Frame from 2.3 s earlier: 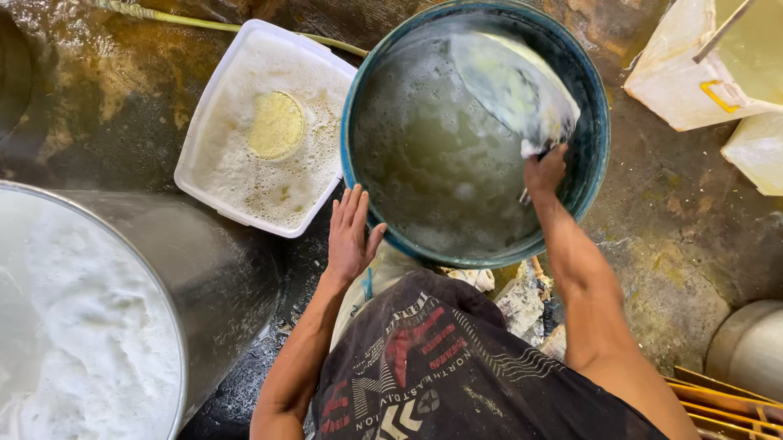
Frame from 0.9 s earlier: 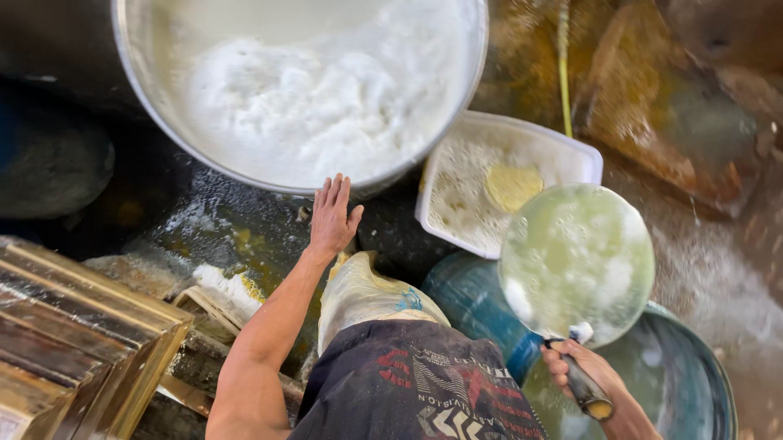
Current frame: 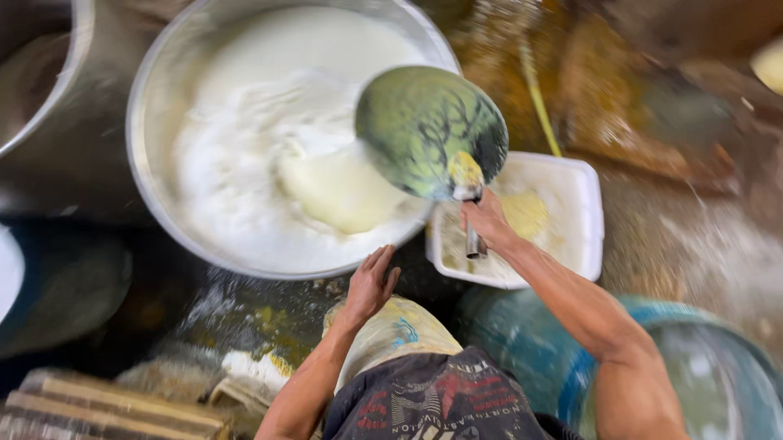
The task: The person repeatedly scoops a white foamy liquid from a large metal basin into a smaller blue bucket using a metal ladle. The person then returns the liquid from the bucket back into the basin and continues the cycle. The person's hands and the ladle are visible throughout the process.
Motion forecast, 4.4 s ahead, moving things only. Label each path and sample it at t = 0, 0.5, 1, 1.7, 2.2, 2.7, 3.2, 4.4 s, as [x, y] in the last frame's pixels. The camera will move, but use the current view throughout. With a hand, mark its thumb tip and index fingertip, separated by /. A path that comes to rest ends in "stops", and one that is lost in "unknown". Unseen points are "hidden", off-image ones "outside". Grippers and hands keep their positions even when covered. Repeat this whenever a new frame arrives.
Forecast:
large green metal ladle: [433, 134] [719, 359] [649, 425] [685, 383] [530, 256] [414, 166] [600, 220] [649, 403]
left hand: [397, 270]/[389, 246] [537, 361]/[555, 329] [541, 383]/[556, 351] [474, 321]/[464, 287] [359, 277]/[338, 253] [358, 280]/[337, 256] [497, 315]/[508, 283] [568, 379]/[587, 353]
right hand: [463, 204]/[463, 203] [643, 395]/[652, 400] [591, 428]/[589, 423] outside [540, 330]/[533, 338] [436, 228]/[441, 238] [565, 277]/[572, 276] outside

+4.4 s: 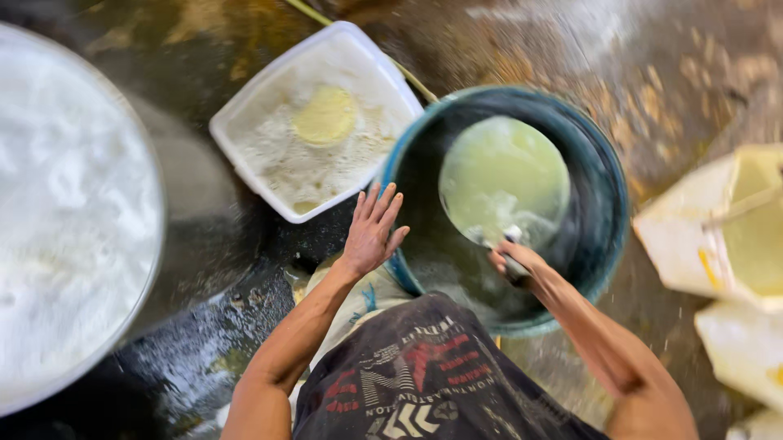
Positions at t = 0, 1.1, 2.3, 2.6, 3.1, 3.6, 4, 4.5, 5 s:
large green metal ladle: [504, 186] [173, 179] outside outside outside [38, 138] [54, 133] outside outside
left hand: [405, 230]/[399, 196] [139, 329]/[107, 326] [130, 348]/[110, 381] [126, 347]/[109, 379] [122, 334]/[102, 363] [135, 334]/[105, 356] [157, 332]/[118, 354] [169, 342]/[118, 370] [168, 343]/[115, 370]
right hand: [491, 249]/[499, 259] [245, 212]/[254, 220] outside outside outside [84, 126]/[68, 108] [123, 146]/[122, 147] outside outside

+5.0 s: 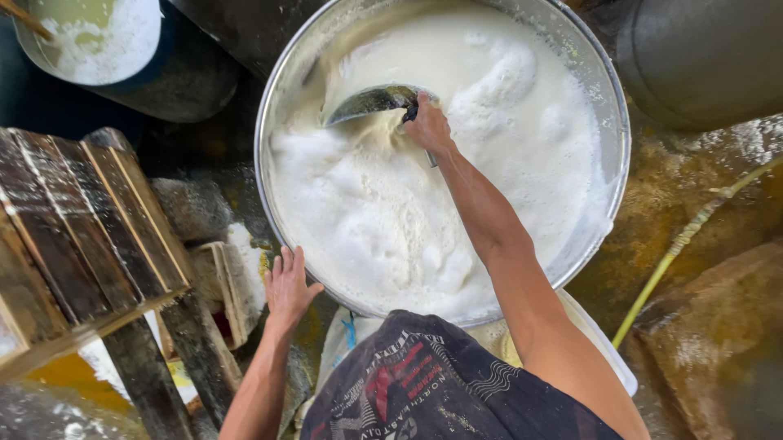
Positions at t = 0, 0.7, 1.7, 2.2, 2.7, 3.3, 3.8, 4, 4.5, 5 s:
large green metal ladle: [379, 105] [486, 173] [453, 74] [363, 77] [429, 132] [522, 199] [476, 129] [438, 89] [356, 109] [442, 154]
left hand: [320, 288]/[296, 245] [335, 273]/[315, 230] [329, 278]/[306, 236] [325, 281]/[303, 237] [327, 269]/[310, 227] [331, 260]/[314, 221] [325, 265]/[310, 224] [324, 269]/[307, 227] [323, 271]/[305, 227] [328, 270]/[314, 230]
right hand: [403, 121]/[419, 86] [504, 195]/[533, 170] [453, 127]/[456, 135] [388, 97]/[403, 76] [448, 149]/[466, 118] [529, 240]/[532, 241] [469, 177]/[467, 179] [444, 134]/[445, 133] [380, 129]/[394, 98] [464, 179]/[491, 141]

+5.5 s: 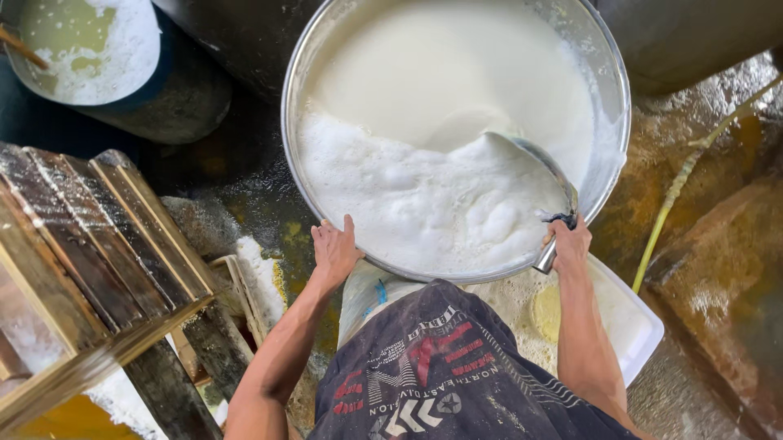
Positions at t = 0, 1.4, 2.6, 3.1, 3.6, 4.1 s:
large green metal ladle: [541, 171] [386, 94] [514, 142] [428, 50] [384, 98] [471, 127]
left hand: [363, 254]/[345, 214] [354, 258]/[335, 218] [361, 252]/[342, 214] [355, 260]/[333, 221] [352, 265]/[332, 224] [370, 239]/[347, 204]
right hand: [551, 225]/[560, 210] [409, 105]/[416, 68] [513, 197]/[515, 202] [444, 98]/[443, 98] [411, 112]/[418, 70] [498, 146]/[517, 110]

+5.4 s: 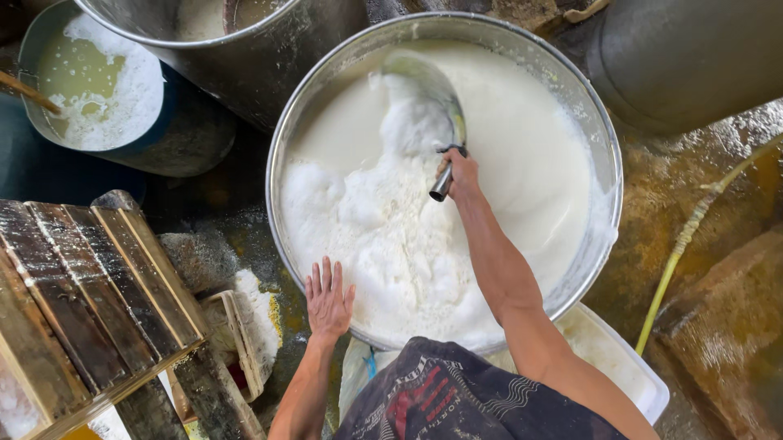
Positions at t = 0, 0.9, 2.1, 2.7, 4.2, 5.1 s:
large green metal ladle: [431, 100] [424, 178] outside outside outside [526, 253]
left hand: [353, 285]/[337, 260] [360, 273]/[345, 248] [420, 402]/[443, 389] outside [412, 402]/[424, 382] [375, 324]/[381, 303]
right hand: [444, 148]/[445, 148] [442, 194]/[460, 168] outside outside outside [509, 313]/[506, 319]

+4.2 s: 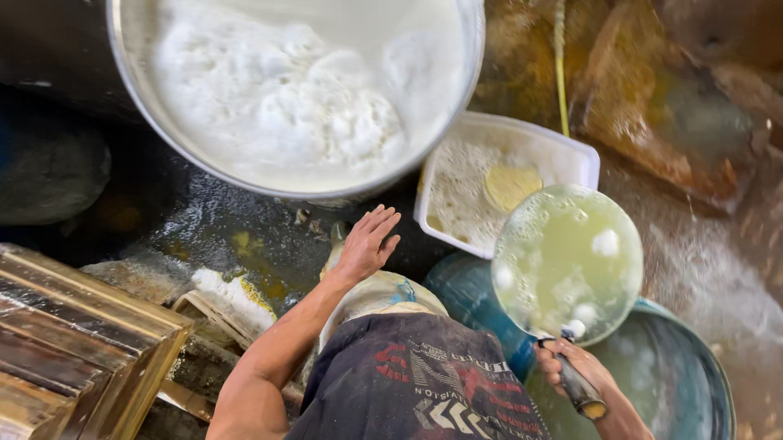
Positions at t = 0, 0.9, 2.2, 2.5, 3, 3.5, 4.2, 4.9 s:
large green metal ladle: [566, 268] [428, 67] [584, 378] [611, 384] [610, 325] [480, 174] [502, 58] [645, 410]
left hand: [396, 239]/[396, 214] [327, 189]/[321, 167] [525, 326]/[545, 307] [509, 305]/[525, 284] [436, 252]/[441, 228] [346, 199]/[341, 174] [405, 195]/[411, 170] [519, 322]/[541, 299]
right hand: [555, 342]/[543, 350] [442, 131]/[441, 137] [539, 376]/[538, 380] [559, 410]/[561, 424] [579, 388]/[567, 393] [487, 246]/[482, 252] [506, 150]/[510, 145] [603, 429]/[601, 434]

